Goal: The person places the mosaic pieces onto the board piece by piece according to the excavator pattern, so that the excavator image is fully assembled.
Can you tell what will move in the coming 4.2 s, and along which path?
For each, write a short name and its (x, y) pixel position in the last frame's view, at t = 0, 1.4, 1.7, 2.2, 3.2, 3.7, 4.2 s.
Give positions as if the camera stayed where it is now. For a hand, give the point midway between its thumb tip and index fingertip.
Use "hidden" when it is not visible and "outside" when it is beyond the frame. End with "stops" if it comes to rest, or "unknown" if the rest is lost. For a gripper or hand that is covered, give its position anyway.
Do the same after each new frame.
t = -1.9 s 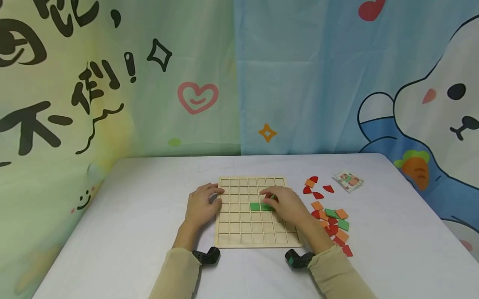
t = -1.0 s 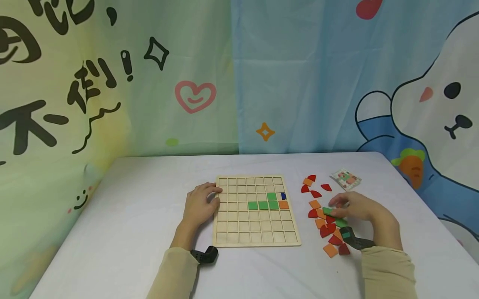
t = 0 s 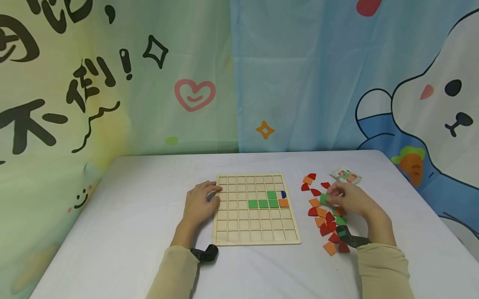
green square tile: (325, 199) (253, 193) stops
right hand: (328, 196) (260, 189) (258, 191) (258, 192) (263, 190) (303, 184) (307, 187)

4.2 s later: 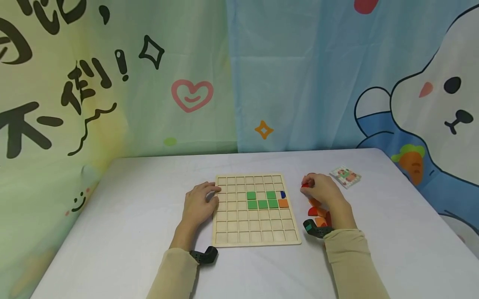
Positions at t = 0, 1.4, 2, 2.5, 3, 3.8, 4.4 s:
red quarter-circle tile: (306, 185) (299, 190) (288, 185) (266, 190) (262, 194) stops
right hand: (306, 187) (303, 187) (294, 180) (272, 185) (267, 189) stops

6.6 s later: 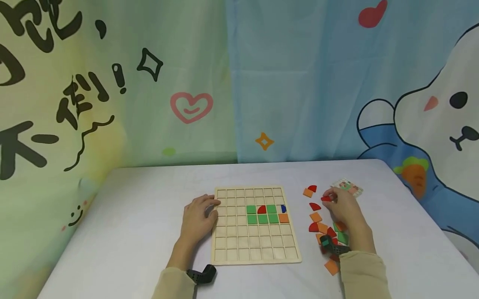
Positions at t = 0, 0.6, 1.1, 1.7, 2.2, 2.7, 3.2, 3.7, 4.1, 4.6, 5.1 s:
red quarter-circle tile: (326, 199) (327, 196) (301, 203) (259, 222) (253, 230) stops
right hand: (326, 199) (327, 197) (305, 201) (263, 221) (259, 226) (260, 226) (258, 227) (281, 213) (316, 214) (316, 215) (320, 210)

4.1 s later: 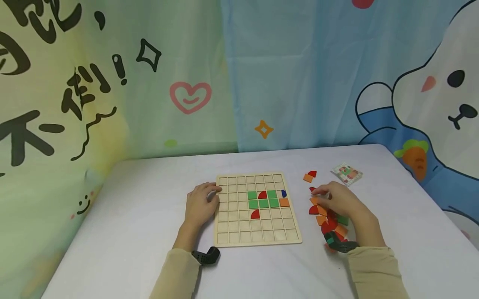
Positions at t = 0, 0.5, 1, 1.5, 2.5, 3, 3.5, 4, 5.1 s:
orange square tile: (315, 201) (316, 201) (317, 198) (283, 201) (265, 214) stops
orange square tile: (323, 211) (323, 211) (323, 211) (323, 211) (323, 211) (323, 211) (323, 211) (322, 211) (319, 200)
right hand: (317, 198) (317, 199) (320, 194) (290, 198) (270, 210) (301, 198) (326, 207) (324, 209) (321, 199)

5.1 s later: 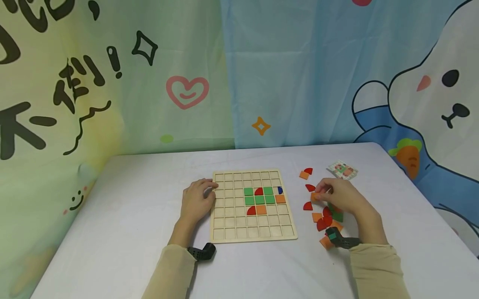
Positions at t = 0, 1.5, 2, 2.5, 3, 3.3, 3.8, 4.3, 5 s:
orange square tile: (315, 197) (272, 209) stops
red quarter-circle tile: (310, 188) (310, 188) (310, 188) (310, 188) (310, 187) (310, 187) (302, 192) (291, 196) (282, 209)
right hand: (316, 196) (277, 204) (281, 201) (312, 187) (314, 188) (313, 189) (306, 192) (296, 194) (287, 206)

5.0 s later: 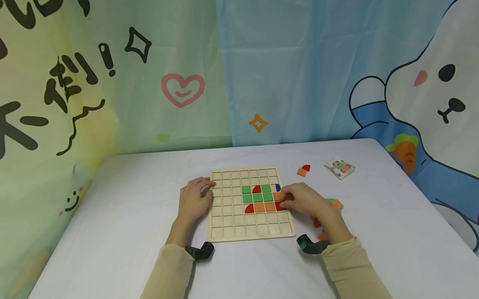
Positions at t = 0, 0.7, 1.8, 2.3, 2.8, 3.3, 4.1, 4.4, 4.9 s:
red quarter-circle tile: (306, 168) (306, 168) (306, 168) (306, 168) (307, 178) (312, 182) (311, 178) (299, 193) (283, 215)
right hand: (285, 203) (287, 203) (303, 178) (302, 179) (310, 178) (311, 182) (307, 179) (299, 190) (290, 209)

